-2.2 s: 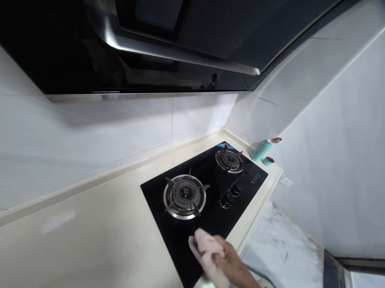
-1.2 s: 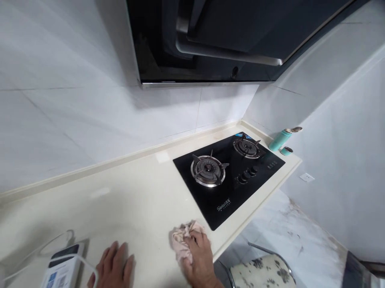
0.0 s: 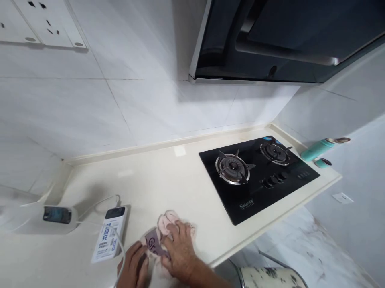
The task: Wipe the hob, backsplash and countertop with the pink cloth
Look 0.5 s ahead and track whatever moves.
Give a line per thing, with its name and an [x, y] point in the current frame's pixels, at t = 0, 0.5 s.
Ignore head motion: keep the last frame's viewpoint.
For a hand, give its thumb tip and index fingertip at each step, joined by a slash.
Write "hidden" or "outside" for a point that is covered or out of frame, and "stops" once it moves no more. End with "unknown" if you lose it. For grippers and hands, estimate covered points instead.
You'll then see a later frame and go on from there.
pink cloth with purple stripe: [164, 238] [246, 232]
right hand: [162, 260]/[162, 239] [248, 238]/[250, 229]

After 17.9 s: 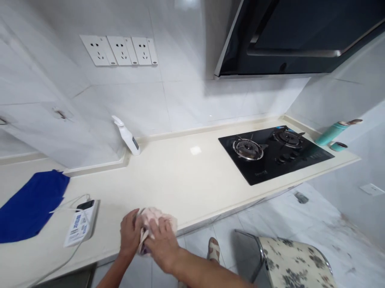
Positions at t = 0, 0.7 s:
pink cloth with purple stripe: [153, 226] [229, 201]
left hand: [138, 218]/[138, 213] [125, 233]/[127, 222]
right hand: [148, 255]/[143, 240] [237, 208]/[232, 200]

